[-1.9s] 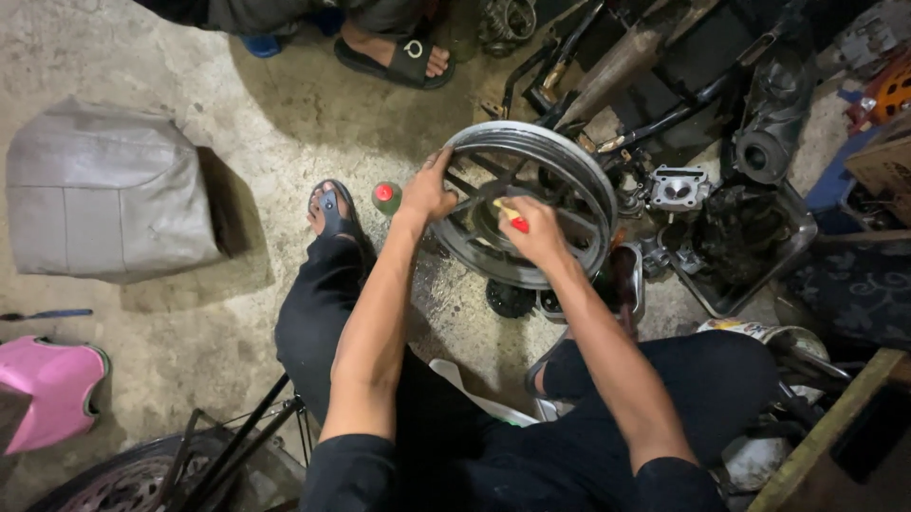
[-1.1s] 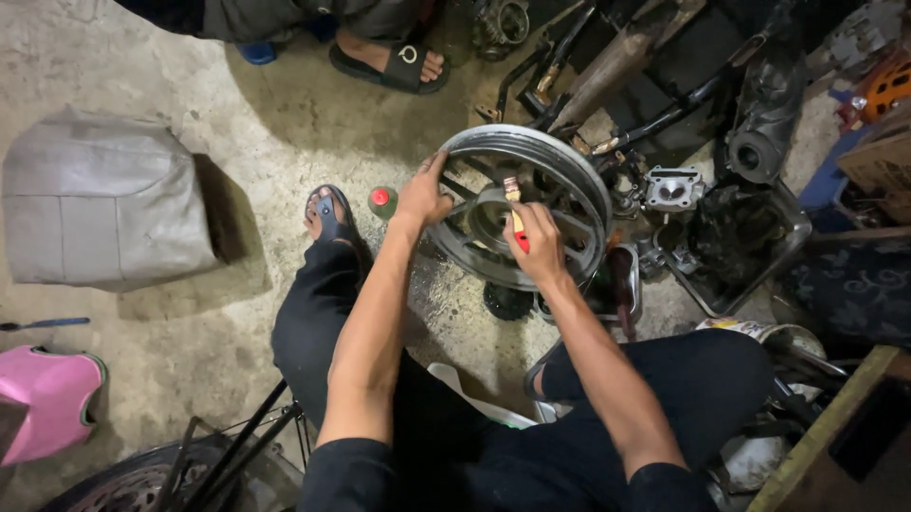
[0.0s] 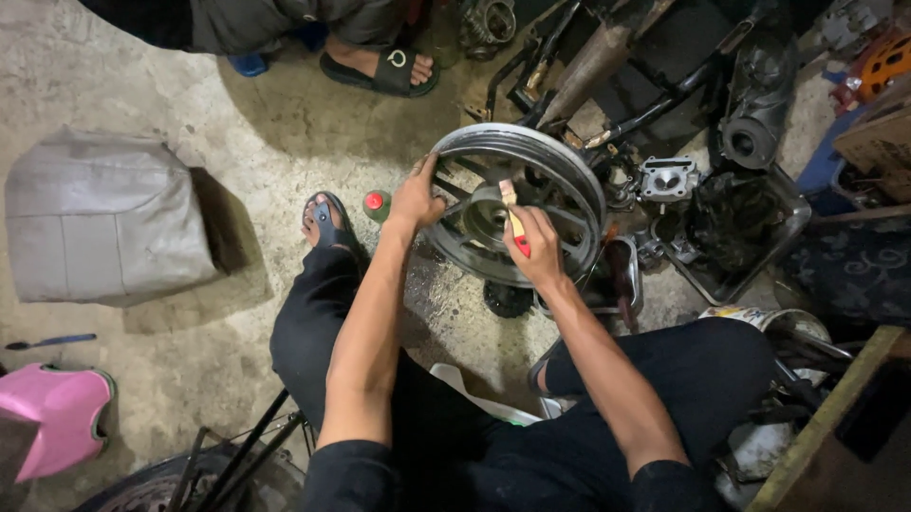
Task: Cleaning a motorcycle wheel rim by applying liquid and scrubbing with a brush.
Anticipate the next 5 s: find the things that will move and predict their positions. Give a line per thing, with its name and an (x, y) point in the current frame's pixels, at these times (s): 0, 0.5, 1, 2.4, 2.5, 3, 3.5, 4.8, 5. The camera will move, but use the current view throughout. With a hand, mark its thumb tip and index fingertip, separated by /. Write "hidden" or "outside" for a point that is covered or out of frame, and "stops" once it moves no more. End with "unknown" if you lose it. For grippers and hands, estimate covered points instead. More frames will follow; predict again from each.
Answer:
paintbrush with red-tipped wooden handle: (514, 218) (503, 212) (500, 207) (491, 202) (496, 197) (500, 195) (509, 172) (490, 178) (495, 166)
right hand: (507, 224)/(509, 208) (497, 222)/(498, 204) (492, 212)/(497, 198) (483, 204)/(486, 194) (490, 198)/(491, 195) (492, 193)/(492, 194) (495, 170)/(496, 178) (492, 190)/(492, 184) (491, 181)/(493, 175)

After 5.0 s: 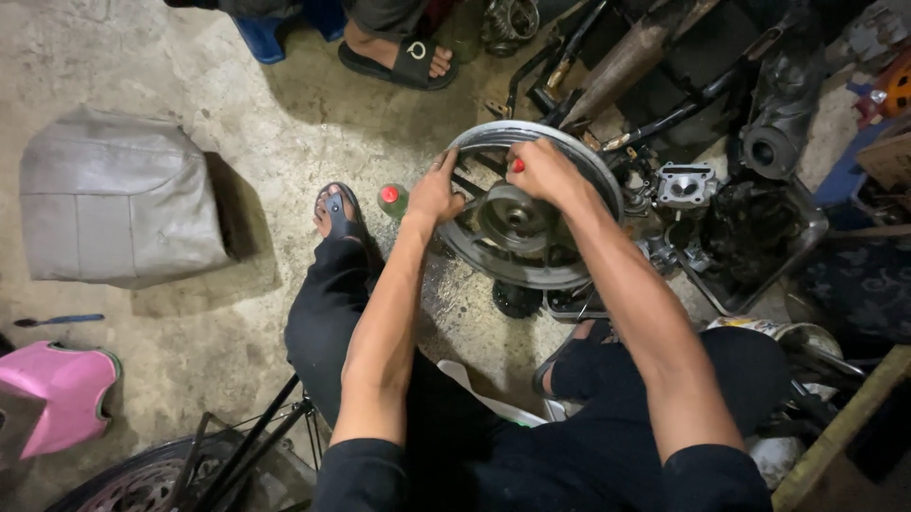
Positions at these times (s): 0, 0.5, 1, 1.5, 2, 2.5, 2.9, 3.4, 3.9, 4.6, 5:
paintbrush with red-tipped wooden handle: (515, 161) (507, 170) (510, 207) (503, 216) (540, 199) (535, 189) (541, 188) (548, 194) (552, 184) (551, 194) (545, 192)
right hand: (510, 175)/(512, 170) (500, 182)/(500, 163) (506, 211)/(508, 198) (500, 224)/(504, 210) (535, 202)/(536, 196) (530, 196)/(532, 183) (534, 195)/(533, 185) (541, 202)/(542, 190) (550, 181)/(544, 182) (551, 189)/(550, 183) (540, 189)/(543, 180)

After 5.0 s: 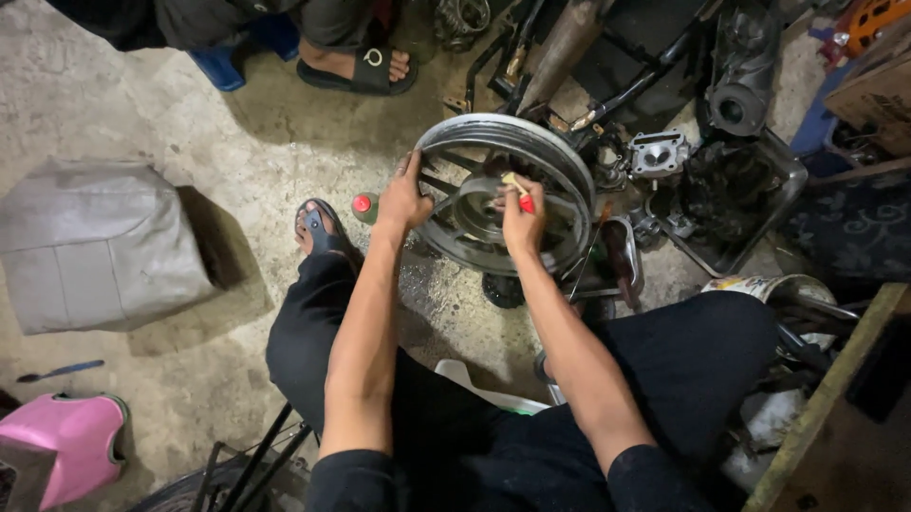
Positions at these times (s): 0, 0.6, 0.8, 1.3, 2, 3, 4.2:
paintbrush with red-tipped wooden handle: (517, 189) (548, 225) (538, 229) (525, 227) (532, 223) (544, 233) (556, 232)
left hand: (430, 199)/(417, 152) (437, 191)/(418, 144) (451, 188)/(444, 136) (458, 188)/(452, 131) stops
right hand: (511, 187)/(513, 178) (542, 232)/(542, 218) (532, 233)/(530, 219) (519, 235)/(521, 223) (527, 229)/(529, 218) (538, 239)/(540, 227) (540, 238)/(545, 224)

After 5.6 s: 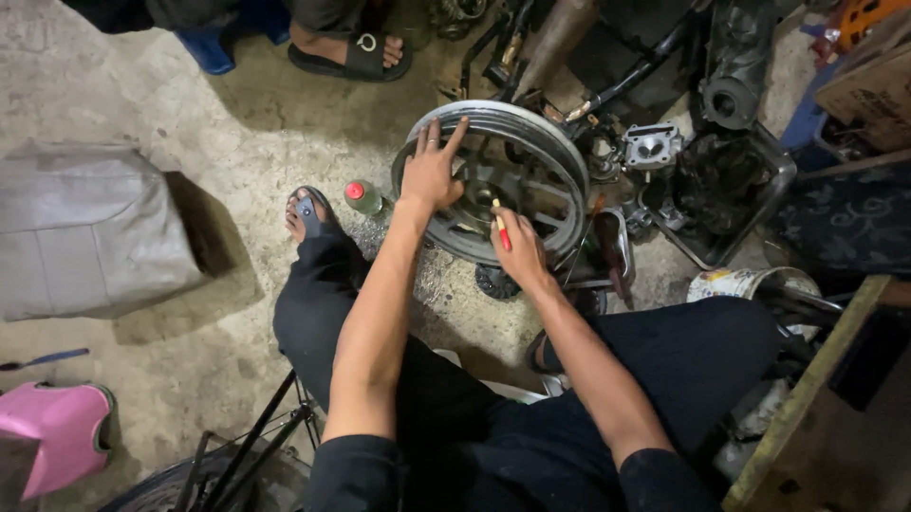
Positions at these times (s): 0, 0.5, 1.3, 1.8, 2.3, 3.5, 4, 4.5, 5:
paintbrush with red-tipped wooden handle: (500, 220) (492, 234) (485, 241) (483, 225) (487, 237) (493, 228) (497, 235) (496, 238) (512, 231)
right hand: (495, 229)/(493, 211) (492, 211)/(484, 239) (490, 248)/(490, 252) (472, 224)/(473, 205) (479, 246)/(481, 252) (483, 244)/(478, 228) (489, 248)/(496, 248) (489, 251)/(494, 251) (504, 235)/(503, 231)

